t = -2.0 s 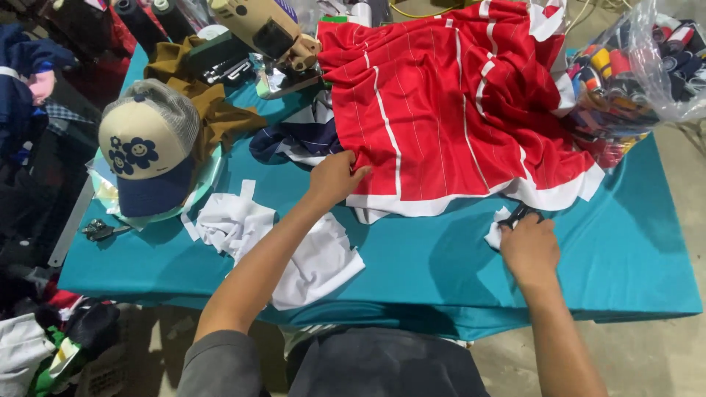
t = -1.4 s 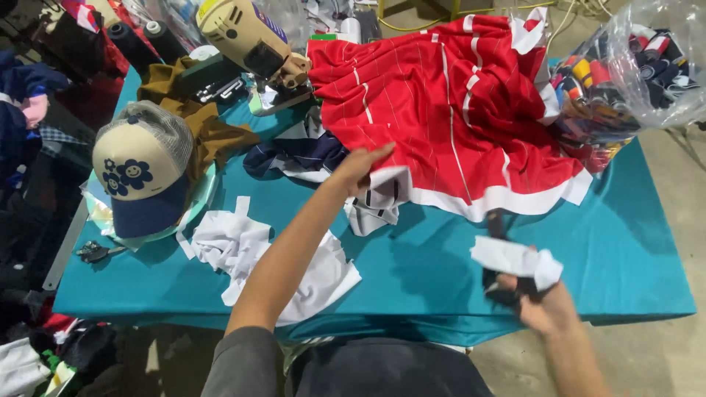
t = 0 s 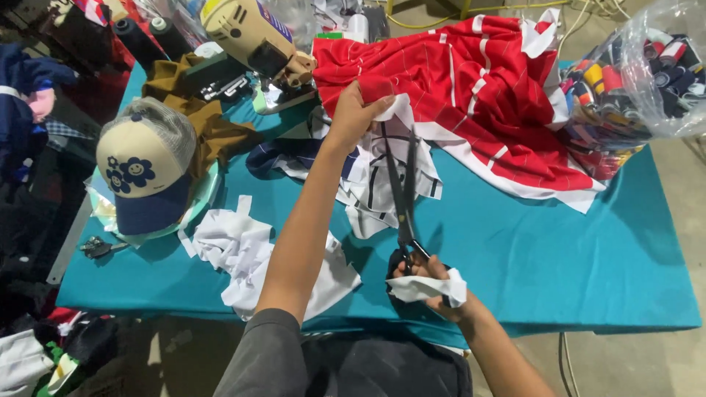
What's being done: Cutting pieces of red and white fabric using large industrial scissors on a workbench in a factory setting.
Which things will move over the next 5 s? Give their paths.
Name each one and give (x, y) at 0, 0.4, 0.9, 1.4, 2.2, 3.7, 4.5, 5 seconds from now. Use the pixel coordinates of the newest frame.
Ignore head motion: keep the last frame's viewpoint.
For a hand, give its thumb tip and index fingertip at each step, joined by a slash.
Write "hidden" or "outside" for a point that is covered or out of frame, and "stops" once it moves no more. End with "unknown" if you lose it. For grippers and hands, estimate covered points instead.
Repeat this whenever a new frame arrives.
large black tailor's scissors: (406, 226) (405, 204) (401, 173) (392, 167) (390, 170) (389, 173) (390, 172) (389, 206)
red fabric with white stripes: (458, 101) (454, 100) (448, 95) (444, 93) (441, 98) (442, 103) (442, 102) (446, 108)
left hand: (395, 97)/(382, 88) (395, 125)/(382, 110) (396, 133)/(384, 96) (365, 92)/(372, 110) (340, 95)/(357, 82) (343, 94)/(350, 79) (342, 94)/(349, 81) (327, 106)/(345, 104)
right hand: (437, 251)/(402, 261) (410, 237)/(394, 243) (394, 221)/(392, 218) (392, 214)/(389, 213) (385, 225)/(387, 214) (383, 220)/(392, 217) (382, 221)/(393, 219) (415, 238)/(408, 254)

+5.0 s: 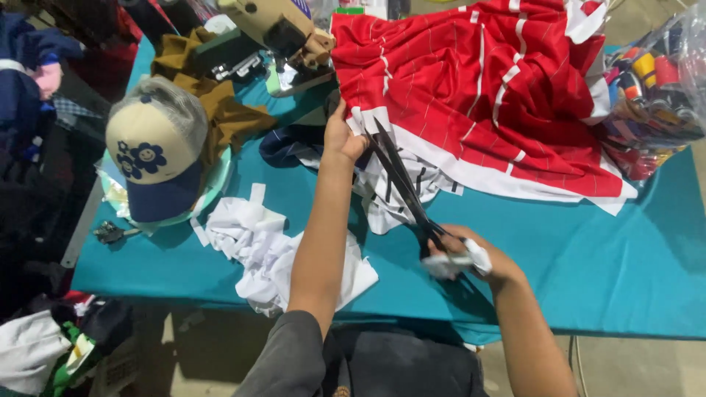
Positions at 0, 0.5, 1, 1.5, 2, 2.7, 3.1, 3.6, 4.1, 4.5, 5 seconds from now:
large black tailor's scissors: (411, 203) (492, 242) (441, 253) (438, 244) (438, 208) (427, 174) (429, 175) (432, 175) (431, 176) (432, 176) (438, 173)
left hand: (348, 91)/(366, 89) (433, 120)/(436, 115) (415, 97)/(416, 85) (431, 143)/(417, 93) (415, 155)/(409, 92) (420, 152)/(410, 79) (415, 144)/(401, 72) (415, 143)/(403, 69) (422, 146)/(410, 73) (425, 148)/(413, 72) (432, 159)/(426, 81)
right hand: (438, 237)/(429, 253) (506, 311)/(480, 296) (448, 313)/(436, 297) (450, 304)/(432, 298) (438, 268)/(423, 255) (421, 224)/(417, 216) (417, 225)/(421, 216) (417, 225)/(426, 218) (416, 224)/(426, 220) (413, 222)/(426, 222) (422, 226)/(428, 219)

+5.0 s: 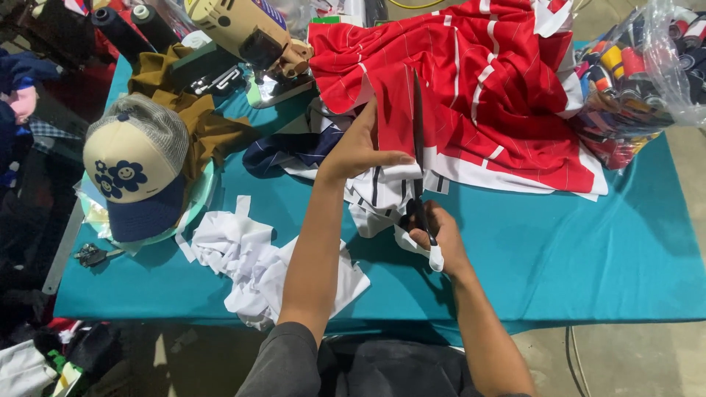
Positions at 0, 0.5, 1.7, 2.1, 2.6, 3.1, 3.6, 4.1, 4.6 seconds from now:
large black tailor's scissors: (419, 176) (422, 176) (419, 190) (463, 232) (458, 237) (426, 242) (417, 216) (412, 178) (404, 174)
left hand: (410, 162)/(399, 87) (408, 166)/(397, 87) (401, 158)/(393, 91) (354, 105)/(358, 97) (380, 102)/(381, 100) (403, 116)/(394, 85) (409, 120)/(392, 82) (407, 125)/(389, 79) (386, 106)/(382, 75)
right hand: (406, 230)/(413, 222) (407, 226)/(415, 221) (418, 236)/(414, 239) (465, 287)/(482, 278) (471, 298)/(453, 291) (448, 307)/(428, 301) (418, 276)/(406, 265) (402, 229)/(402, 222) (395, 224)/(399, 218)

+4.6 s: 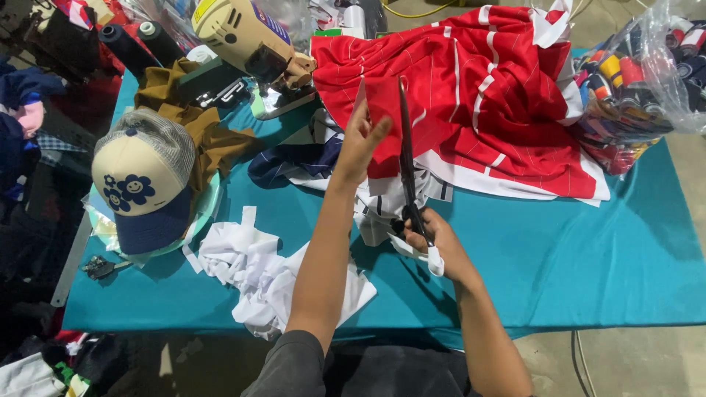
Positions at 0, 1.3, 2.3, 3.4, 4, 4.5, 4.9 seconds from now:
large black tailor's scissors: (408, 182) (413, 188) (419, 193) (418, 194) (437, 242) (471, 256) (444, 257)
left hand: (391, 117)/(386, 86) (385, 108)/(407, 113) (388, 116)/(411, 123) (385, 110)/(409, 118) (342, 114)/(358, 118) (402, 126)/(409, 117) (388, 126)/(393, 110)
right hand: (401, 232)/(404, 226) (406, 246)/(414, 234) (407, 245)/(417, 241) (406, 244)/(417, 244) (444, 294)/(450, 294) (482, 321)/(463, 319) (454, 320)/(451, 311)

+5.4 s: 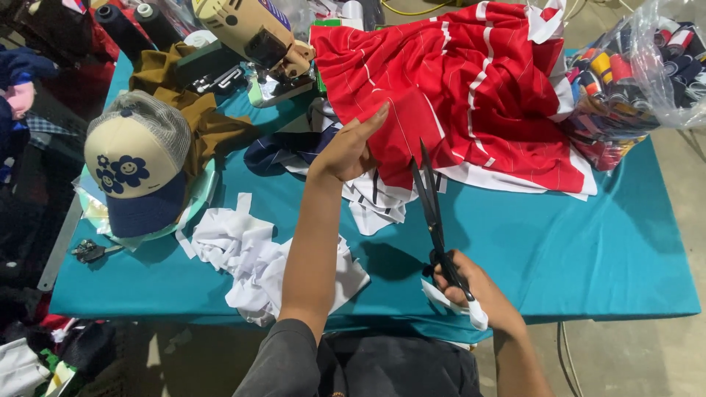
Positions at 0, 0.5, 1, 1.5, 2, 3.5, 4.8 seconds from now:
large black tailor's scissors: (436, 229) (423, 202) (421, 201) (420, 201) (421, 202) (432, 220) (432, 220)
left hand: (385, 109)/(395, 103) (387, 118)/(401, 129) (386, 115)/(401, 125) (388, 116)/(403, 127) (392, 121)/(408, 126) (353, 97)/(326, 73) (369, 122)/(368, 121)
right hand: (440, 288)/(437, 274) (415, 262)/(422, 247) (409, 251)/(419, 243) (409, 249)/(420, 247) (409, 250)/(420, 250) (486, 173)/(476, 149) (508, 160)/(497, 147)

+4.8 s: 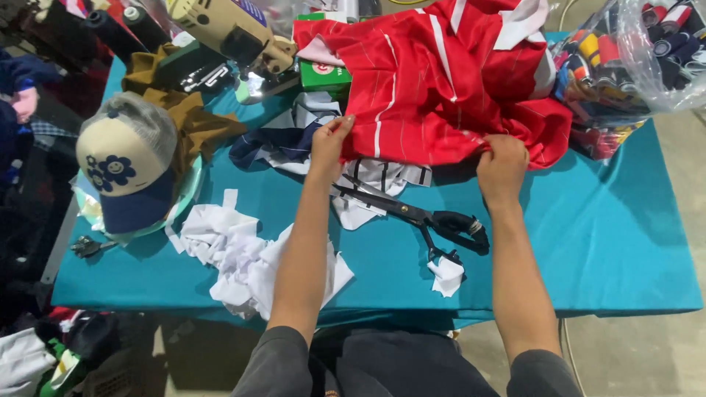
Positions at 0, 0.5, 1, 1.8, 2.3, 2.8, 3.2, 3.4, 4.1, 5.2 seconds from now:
large black tailor's scissors: (414, 214) (414, 214) (414, 214) (407, 228) (406, 221) (387, 196) (371, 161) stops
red fabric with white stripes: (441, 88) (435, 88) (426, 95) (431, 87) (427, 87) (425, 86) (416, 83) (416, 83) (422, 81) (416, 81)
left hand: (349, 118)/(349, 117) (377, 137)/(391, 118) (350, 130)/(355, 101) (354, 112)/(367, 89) (367, 87)/(376, 68) (356, 94)/(353, 68) (322, 82)/(307, 53) (327, 82)/(311, 52) (341, 84)/(317, 58) (315, 76)/(338, 87)
right hand: (494, 154)/(483, 139) (483, 158)/(481, 141) (450, 259)/(455, 228) (437, 262)/(431, 261) (441, 281)/(404, 258) (403, 253)/(386, 229) (379, 212)/(375, 192) (384, 218)/(373, 201) (393, 211)/(375, 193) (384, 217)/(369, 203)

